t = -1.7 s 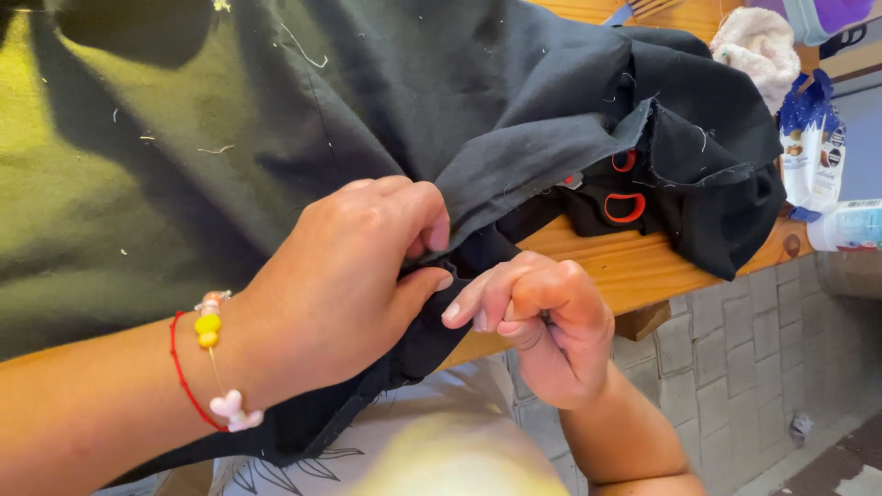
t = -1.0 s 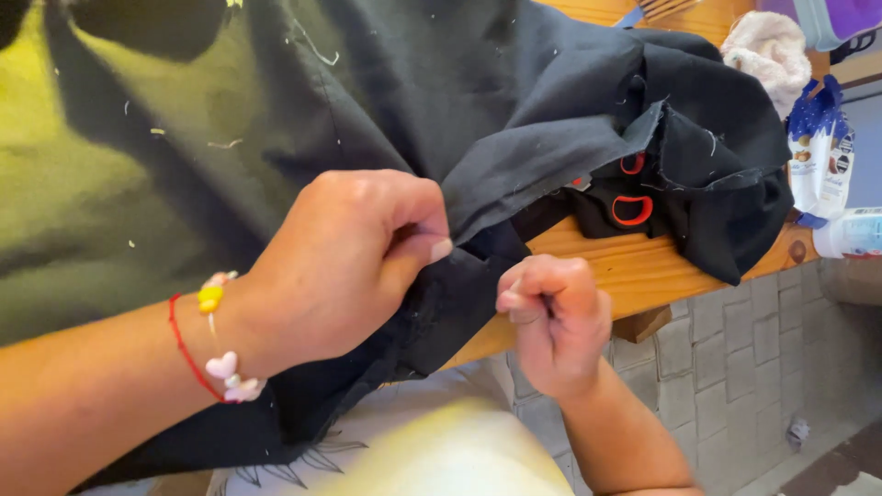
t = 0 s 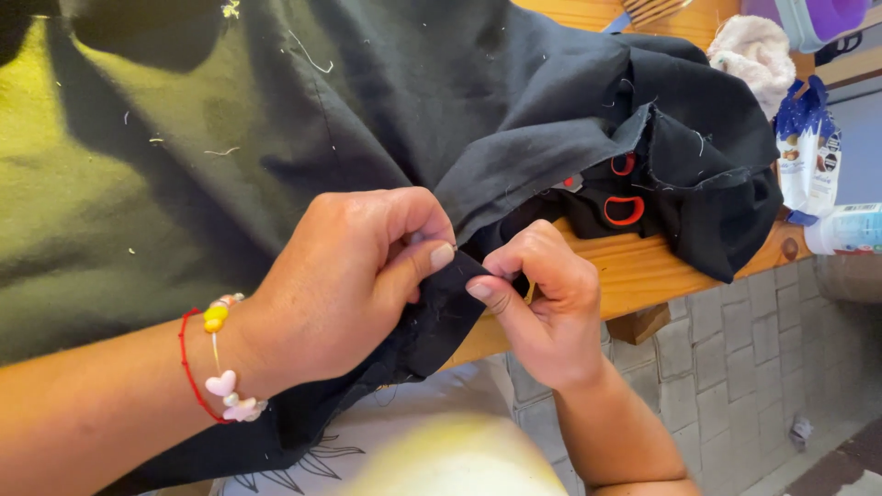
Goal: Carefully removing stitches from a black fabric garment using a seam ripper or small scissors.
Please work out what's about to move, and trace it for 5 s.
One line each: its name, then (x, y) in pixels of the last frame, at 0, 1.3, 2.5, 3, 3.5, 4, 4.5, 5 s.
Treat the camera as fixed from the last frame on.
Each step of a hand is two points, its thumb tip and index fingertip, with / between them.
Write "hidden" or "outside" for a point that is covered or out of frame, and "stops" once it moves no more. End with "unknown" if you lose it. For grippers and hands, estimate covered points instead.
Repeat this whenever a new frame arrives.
scissors with red and black handles: (579, 183) (579, 183) (579, 183) (579, 183) (579, 183) (579, 183) (606, 198) (687, 241)
left hand: (435, 248)/(433, 269) (446, 278)/(442, 293) (472, 308)/(418, 317) (482, 296)/(468, 301) (481, 286)/(464, 296) (470, 279)/(476, 278) (465, 271)/(471, 266) (466, 265)/(468, 265)
right hand: (474, 276)/(493, 290) (489, 294)/(502, 314) (492, 326)/(504, 341) (498, 306)/(505, 309) (504, 286)/(496, 308) (486, 242)/(496, 239) (564, 196)/(537, 175) (646, 260)/(582, 195)

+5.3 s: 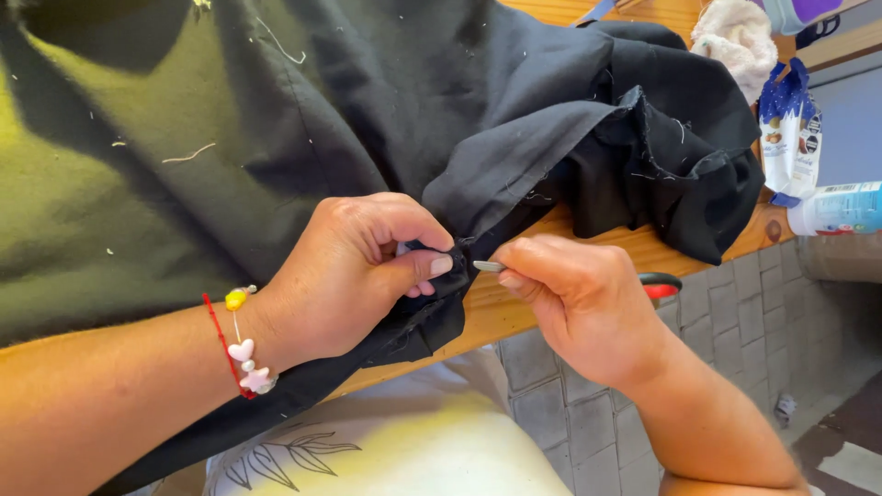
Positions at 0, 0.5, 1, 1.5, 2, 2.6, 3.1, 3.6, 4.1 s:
scissors with red and black handles: (582, 278) (570, 270) (594, 272) (591, 273) (587, 275) (587, 268) (535, 284) (539, 283) (538, 274)
left hand: (446, 263)/(448, 264) (444, 264)/(446, 268) (447, 268)/(448, 272) (443, 270)/(448, 277) (440, 273)/(447, 276) (443, 269)/(449, 269) (458, 288)/(444, 300) (459, 292)/(454, 301) (462, 293)/(458, 295)
right hand: (506, 271)/(505, 276) (502, 262)/(509, 273) (488, 273)/(488, 246) (493, 262)/(491, 260) (495, 260)/(499, 268) (517, 254)/(519, 260) (462, 299)/(519, 313) (475, 299)/(502, 314) (481, 281)/(481, 288)

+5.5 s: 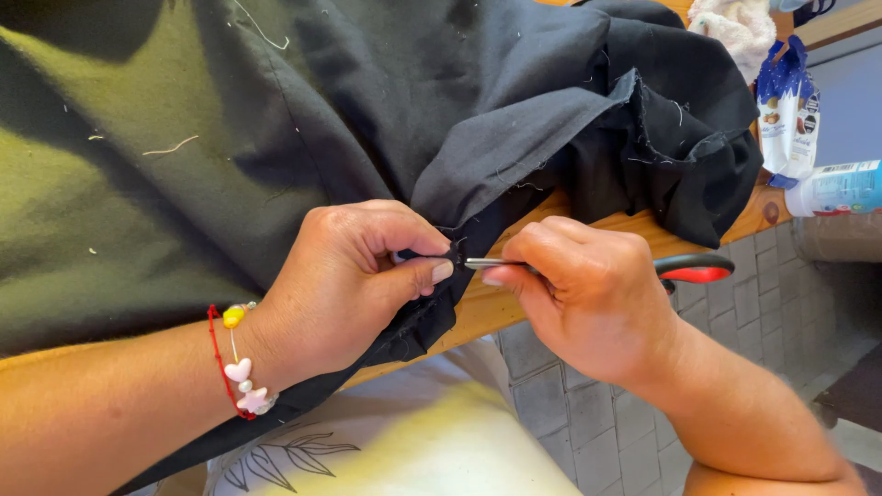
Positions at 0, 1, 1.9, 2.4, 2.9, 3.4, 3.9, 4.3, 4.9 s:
scissors with red and black handles: (595, 267) (599, 274) (548, 275) (549, 286) (558, 277) (542, 284) (547, 283) (533, 276) (550, 256)
left hand: (446, 270)/(448, 270) (452, 274)/(450, 269) (439, 293)/(438, 298) (445, 280)/(452, 282) (408, 259)/(450, 257) (394, 269)/(419, 234) (438, 256)/(440, 257) (428, 254)/(433, 262) (430, 267)/(448, 270)
right hand: (490, 267)/(513, 272) (499, 255)/(486, 247) (491, 284)/(499, 295) (476, 284)/(495, 283) (496, 258)/(475, 238) (468, 259)/(466, 260) (467, 263)/(483, 272) (460, 274)/(475, 272) (479, 254)/(494, 261)

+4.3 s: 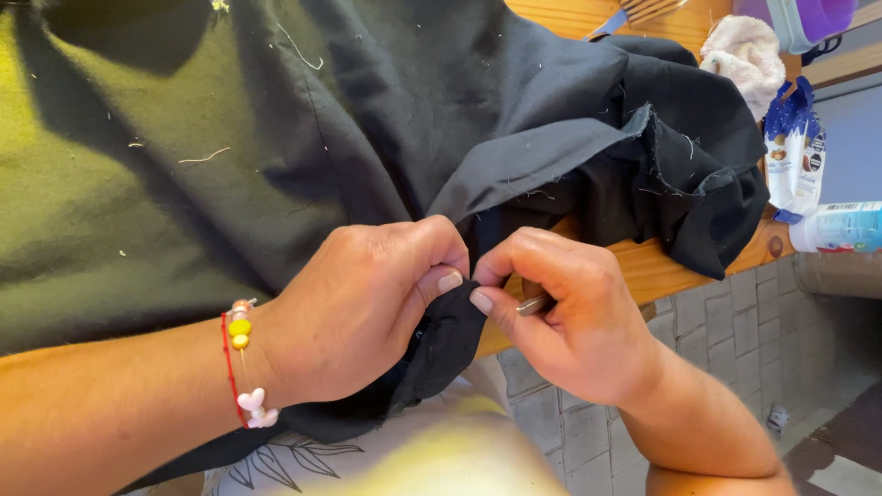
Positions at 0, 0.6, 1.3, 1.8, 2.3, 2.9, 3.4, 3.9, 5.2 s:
black fabric garment: (384, 168) (383, 167) (384, 166) (383, 163) (385, 162) (404, 166) (398, 163) stops
scissors with red and black handles: (547, 299) (565, 281) (561, 309) (555, 281) (553, 272) (571, 278) (608, 298) (605, 302) (617, 306)
left hand: (446, 272)/(450, 280) (447, 285)/(465, 289) (457, 273)/(439, 274) (463, 271)/(467, 292) (460, 280)/(466, 299) (481, 300)/(478, 306) (467, 285)/(473, 295) (462, 288)/(472, 297) (474, 303)/(474, 306)
right hand: (475, 293)/(490, 292) (495, 274)/(509, 282) (467, 319)/(505, 310) (509, 277)/(489, 278) (514, 274)/(490, 277) (492, 276)/(507, 257) (513, 294)/(518, 295) (503, 295)/(523, 302) (523, 291)/(505, 278)

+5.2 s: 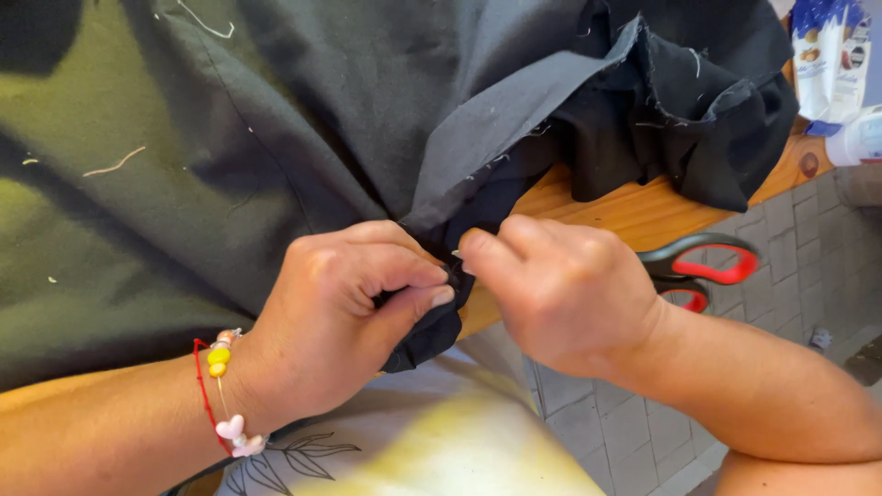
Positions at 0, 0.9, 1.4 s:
scissors with red and black handles: (609, 267) (547, 273) (544, 290)
left hand: (445, 284)/(444, 288) (437, 295)/(434, 308) (429, 289)/(423, 306)
right hand: (504, 261)/(482, 250) (447, 315)/(474, 294) (473, 311)/(529, 317)

